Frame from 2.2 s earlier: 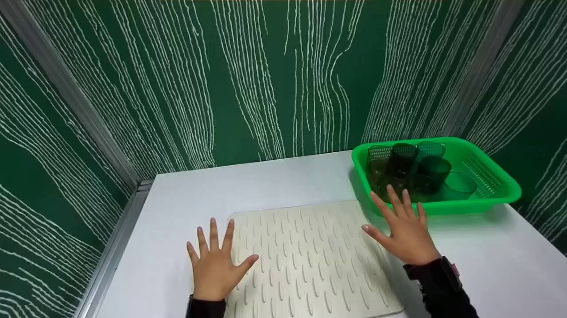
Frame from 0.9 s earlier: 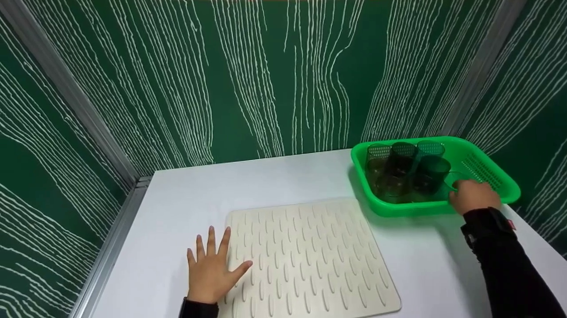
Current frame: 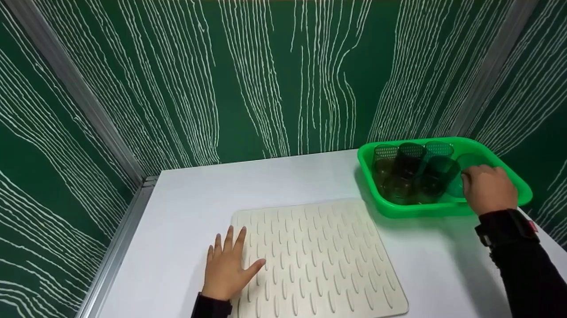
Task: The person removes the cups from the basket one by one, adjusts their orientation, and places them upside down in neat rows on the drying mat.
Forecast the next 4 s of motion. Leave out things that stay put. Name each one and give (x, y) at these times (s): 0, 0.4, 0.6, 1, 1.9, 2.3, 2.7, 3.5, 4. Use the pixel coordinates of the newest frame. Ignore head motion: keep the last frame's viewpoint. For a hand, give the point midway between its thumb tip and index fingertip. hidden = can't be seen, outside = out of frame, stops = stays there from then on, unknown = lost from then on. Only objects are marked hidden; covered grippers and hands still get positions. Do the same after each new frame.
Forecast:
teal translucent cup: (464, 174) (441, 160) (405, 170) (338, 207) (294, 234) (277, 228) (258, 219) (252, 217) (253, 218)
right hand: (475, 175) (454, 162) (416, 176) (353, 216) (311, 252) (316, 241) (335, 226) (340, 227) (340, 230)

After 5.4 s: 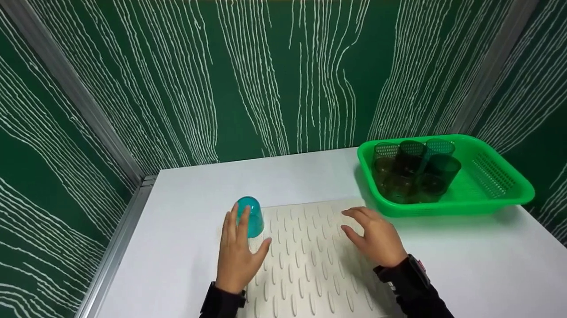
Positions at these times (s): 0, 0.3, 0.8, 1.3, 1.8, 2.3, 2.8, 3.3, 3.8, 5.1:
amber translucent cup: (430, 188) (430, 188) (430, 188) (427, 188) (427, 185) (415, 167) (351, 201) (334, 215) (320, 223) (299, 226)
left hand: (270, 220) (262, 228) (255, 235) (255, 238) (256, 236) (262, 232) (281, 229) (291, 234) (296, 229) (291, 217)
right hand: (354, 218) (386, 206) (436, 183) (432, 192) (443, 181) (432, 169) (369, 209) (347, 224) (335, 236) (323, 240)

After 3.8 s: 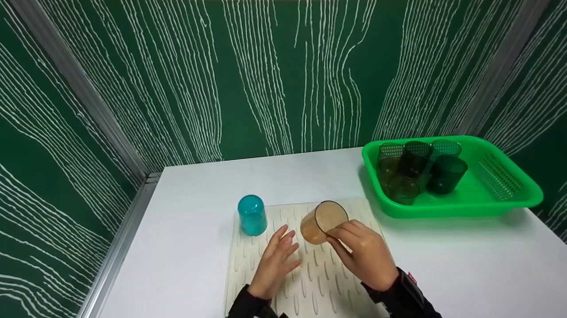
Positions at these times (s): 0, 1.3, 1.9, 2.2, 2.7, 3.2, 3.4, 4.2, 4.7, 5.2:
amber translucent cup: (323, 223) (302, 225) (291, 214) (297, 211) (300, 210) stops
left hand: (299, 229) (294, 216) (289, 203) (304, 198) (315, 198) (317, 200) (320, 201) (324, 202) (316, 199) (282, 214)
right hand: (339, 237) (326, 240) (351, 219) (353, 220) (354, 225) (355, 225) (355, 226) (354, 226) (356, 223) (398, 194)

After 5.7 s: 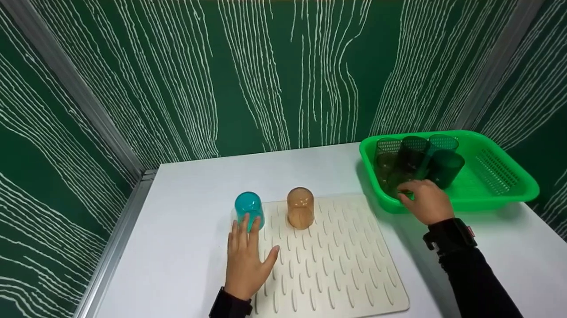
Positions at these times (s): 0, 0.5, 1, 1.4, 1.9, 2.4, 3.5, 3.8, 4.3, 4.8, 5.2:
pink translucent cup: (400, 184) (400, 184) (403, 178) (385, 185) (344, 208) (328, 219) (317, 228) (316, 222) (332, 209) (344, 207) (349, 205)
left hand: (279, 231) (281, 235) (282, 232) (287, 230) (297, 231) (299, 226) (313, 222) (312, 213) (333, 194) (359, 197) (364, 193)
right hand: (409, 191) (410, 189) (418, 180) (400, 191) (366, 215) (350, 228) (342, 240) (347, 234) (385, 207) (390, 205) (391, 205)

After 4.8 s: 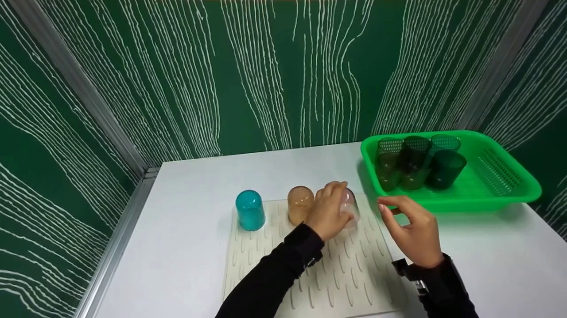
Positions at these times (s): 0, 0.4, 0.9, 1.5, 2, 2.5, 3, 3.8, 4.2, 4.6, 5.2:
amber translucent cup: (386, 170) (386, 170) (386, 170) (386, 170) (386, 170) (386, 170) (386, 170) (387, 172) (387, 172) (390, 165) (362, 188)
left hand: (359, 196) (365, 193) (366, 191) (363, 188) (335, 189) (291, 220) (277, 221) (284, 225) (287, 227) (287, 227) (292, 227)
right hand: (390, 203) (391, 204) (391, 204) (385, 207) (377, 210) (383, 205) (409, 160) (401, 175) (400, 176) (406, 165) (389, 199)

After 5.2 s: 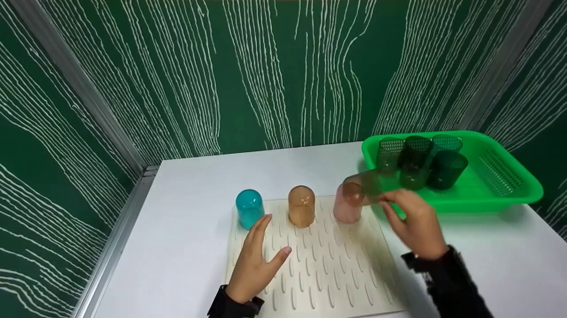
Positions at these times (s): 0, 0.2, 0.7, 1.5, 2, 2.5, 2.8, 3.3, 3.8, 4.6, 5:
amber translucent cup: (364, 188) (344, 203) (320, 222) (302, 237) (293, 234) (261, 233) (254, 237) (250, 244) stops
left hand: (292, 227) (293, 228) (300, 229) (298, 228) (290, 224) (265, 221) (265, 228) (266, 232) (268, 233) (274, 224) (298, 236)
right hand: (390, 199) (372, 217) (345, 240) (329, 256) (330, 251) (345, 233) (347, 232) (349, 233) (348, 234) (375, 208) (402, 176)

